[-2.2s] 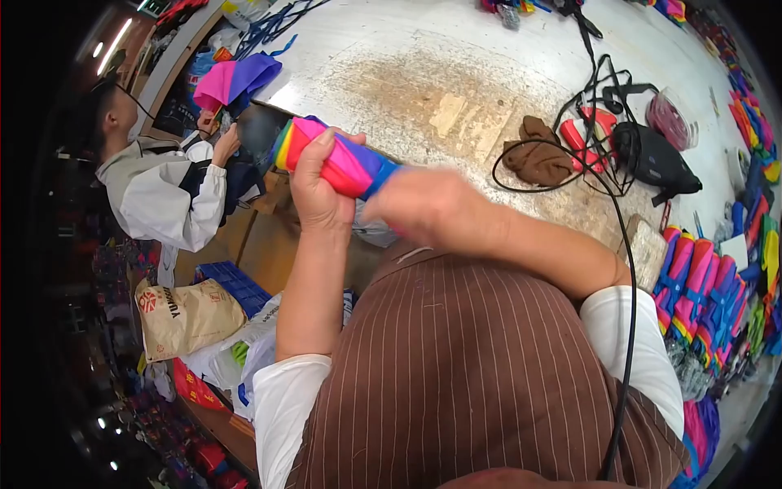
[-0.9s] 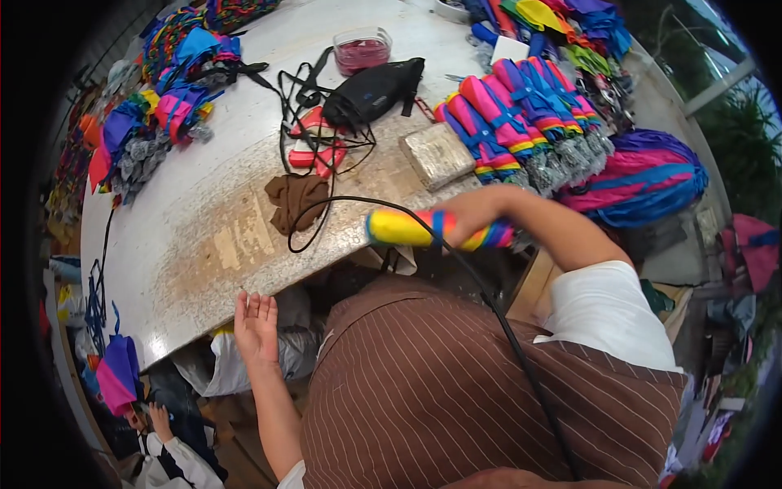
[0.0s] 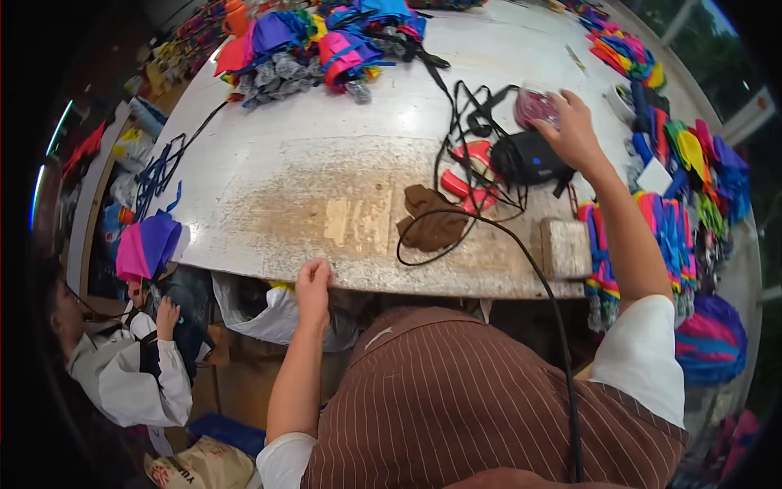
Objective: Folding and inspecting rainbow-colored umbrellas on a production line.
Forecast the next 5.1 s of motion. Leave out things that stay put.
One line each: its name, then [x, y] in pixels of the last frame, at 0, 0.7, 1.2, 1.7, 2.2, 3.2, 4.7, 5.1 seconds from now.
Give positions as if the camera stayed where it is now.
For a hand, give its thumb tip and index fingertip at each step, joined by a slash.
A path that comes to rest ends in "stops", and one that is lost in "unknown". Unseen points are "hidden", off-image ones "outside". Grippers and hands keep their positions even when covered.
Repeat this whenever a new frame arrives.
rainbow folding umbrella: [348, 59] [350, 55] [318, 94] [311, 147] [220, 30] hidden hidden [215, 86]
left hand: [324, 264]/[325, 260] [329, 248]/[312, 233] [335, 232]/[329, 224] [335, 276]/[349, 246] [322, 246]/[341, 231] [479, 292]/[470, 287] [331, 475]/[258, 471] [244, 298]/[186, 285]
right hand: [540, 121]/[553, 94] [354, 97]/[369, 91] [352, 158]/[334, 158] [341, 272]/[321, 260] [395, 309]/[365, 270] [484, 147]/[458, 115] unknown

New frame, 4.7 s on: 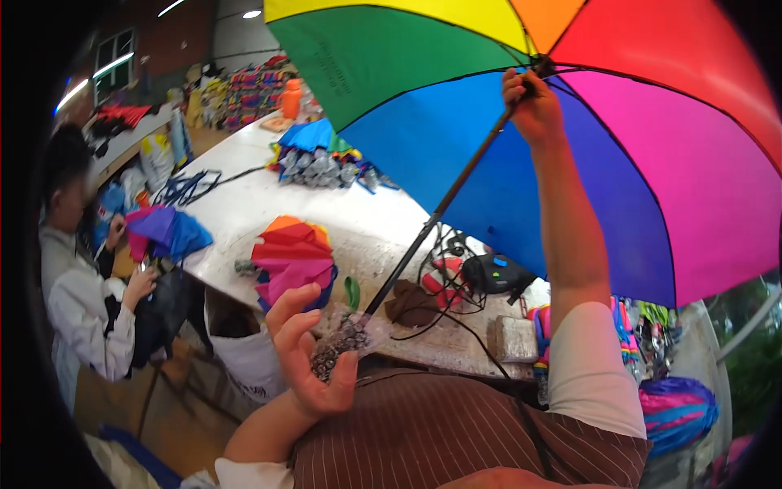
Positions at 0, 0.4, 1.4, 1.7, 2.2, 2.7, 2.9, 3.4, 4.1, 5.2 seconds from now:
rainbow folding umbrella: [525, 134] [369, 146] [298, 265] [290, 271] [311, 261] [360, 260] [368, 280] [367, 282] [376, 284] [359, 274]
left hand: [347, 348]/[310, 302] [344, 229]/[333, 199] [261, 266]/[273, 258] [266, 263]/[280, 258] [274, 261]/[288, 254] [268, 296]/[279, 289] [260, 276]/[261, 272] [317, 297]/[296, 294] [306, 303]/[305, 297] [351, 368]/[342, 356]
right hand: [530, 73]/[516, 72] [352, 191]/[336, 204] [333, 304]/[322, 336] [384, 266]/[342, 295] [342, 321]/[323, 301] [384, 313]/[375, 315] [385, 317]/[373, 319] [378, 306]/[376, 277] [375, 294]/[358, 288] [383, 305]/[376, 291]

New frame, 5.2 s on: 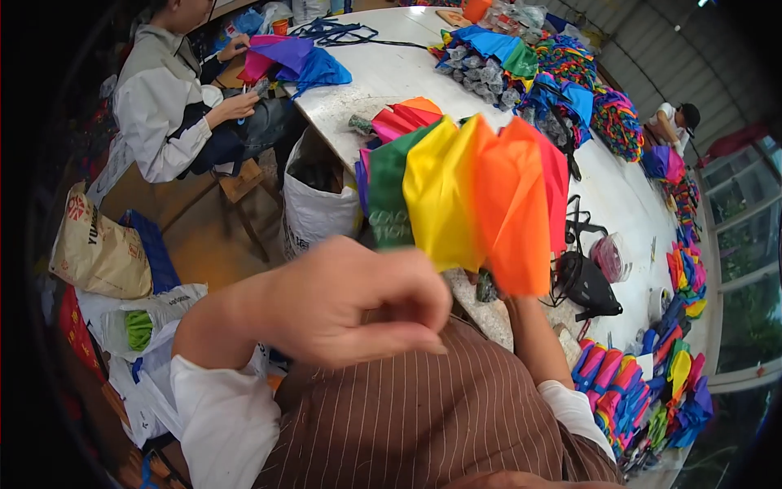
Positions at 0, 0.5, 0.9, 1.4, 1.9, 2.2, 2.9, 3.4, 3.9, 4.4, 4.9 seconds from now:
rainbow folding umbrella: [470, 202] [477, 227] [468, 218] [447, 217] [450, 217] [449, 218] [452, 251] [448, 253] [452, 244] [522, 221] [508, 235]
left hand: [424, 335]/[420, 307] [436, 305]/[419, 265] [416, 357]/[420, 310] [350, 119]/[381, 161] [374, 91]/[396, 130] outside/[495, 49] [405, 183]/[392, 193] [426, 134]/[426, 125] [412, 130]/[410, 129] [436, 120]/[439, 111] [464, 160]/[458, 153]
right hand: [476, 249]/[477, 228] [498, 246]/[496, 221] [480, 239]/[490, 211] [478, 226]/[482, 196] [488, 224]/[490, 212] [496, 205]/[495, 193] [496, 230]/[502, 216] [504, 232]/[507, 215] [505, 241]/[506, 224] [529, 228]/[546, 219] [491, 262]/[485, 290]

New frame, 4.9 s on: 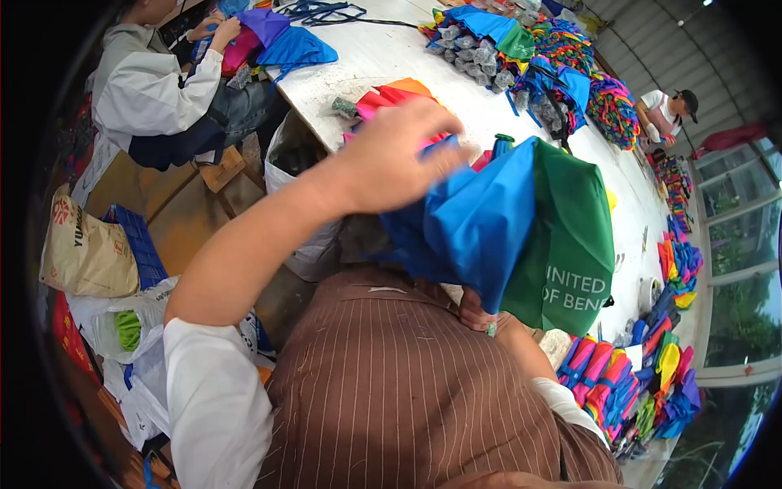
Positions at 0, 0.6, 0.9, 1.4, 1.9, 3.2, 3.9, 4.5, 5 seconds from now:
rainbow folding umbrella: [507, 232] [507, 189] [477, 197] [496, 200] [500, 202] [419, 180] [425, 158] [387, 171] [397, 278]
left hand: [468, 159]/[460, 149] [443, 142]/[436, 146] [401, 100]/[408, 112] [419, 138]/[416, 139] [383, 108]/[398, 111] [368, 122]/[402, 123] [343, 111]/[388, 94] [390, 170]/[371, 113] [383, 310]/[384, 280]
right hand: [488, 259]/[481, 290] [515, 251]/[482, 251] [504, 263]/[473, 256] [526, 270]/[498, 266] [535, 282]/[522, 287] [434, 264]/[404, 276] [431, 284]/[411, 280] [466, 231]/[471, 212] [527, 322]/[531, 301]

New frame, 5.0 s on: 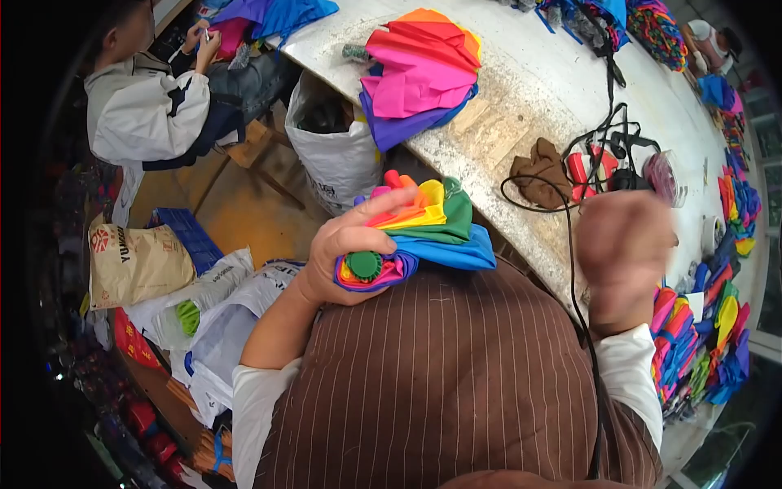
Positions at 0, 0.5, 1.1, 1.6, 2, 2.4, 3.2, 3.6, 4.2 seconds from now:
rainbow folding umbrella: [413, 235] [422, 247] [440, 242] [443, 250] [451, 258] [431, 219] [483, 167] [515, 226] [437, 169]
left hand: [404, 272]/[394, 242] [403, 305]/[403, 285] [409, 302]/[416, 290] [412, 307]/[424, 296] [421, 303]/[432, 283] [398, 253]/[389, 224] [526, 108]/outside [567, 164]/outside [425, 120]/[438, 73]
right hand: [568, 293]/[573, 264] [505, 278]/[492, 254] [500, 237]/[503, 222] [501, 259]/[501, 237] [450, 240]/[447, 228] [515, 202]/[517, 184] [523, 242]/[430, 165] [515, 286]/[436, 209] [456, 219]/[442, 164]

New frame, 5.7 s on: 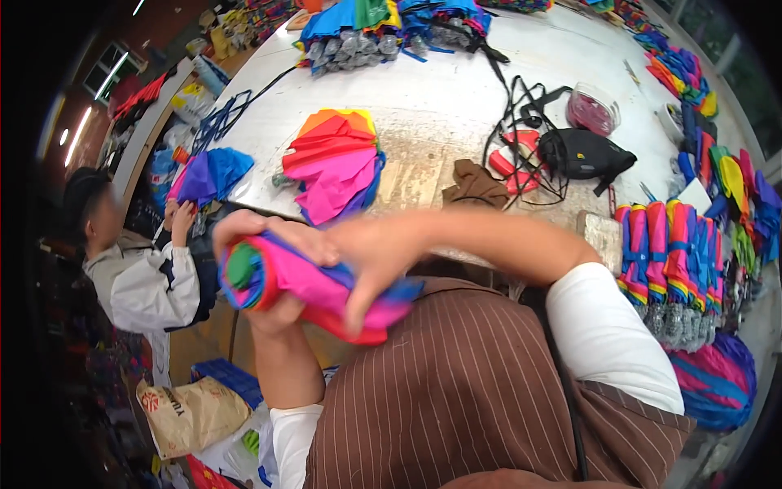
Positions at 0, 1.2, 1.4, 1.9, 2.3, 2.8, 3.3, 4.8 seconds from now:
rainbow folding umbrella: [320, 284] [312, 226] [293, 239] [342, 233] [343, 246] [314, 236] [432, 127] hidden
rainbow folding umbrella: [334, 163] [334, 163] [334, 163] [334, 163] [334, 163] [334, 163] hidden [360, 101]
left hand: [312, 313]/[253, 230] [291, 207]/[286, 180] [291, 227]/[280, 199] [240, 194]/[257, 176] [278, 228]/[288, 208] [287, 223]/[288, 210] [240, 71]/[266, 46] [308, 43]/[317, 46]
right hand: [349, 307]/[298, 253] [355, 240]/[344, 190] [376, 189]/[368, 203] [336, 214]/[321, 217] [356, 191]/[343, 182] [340, 254]/[328, 208] [409, 160]/[419, 103] [463, 139]/[466, 91]

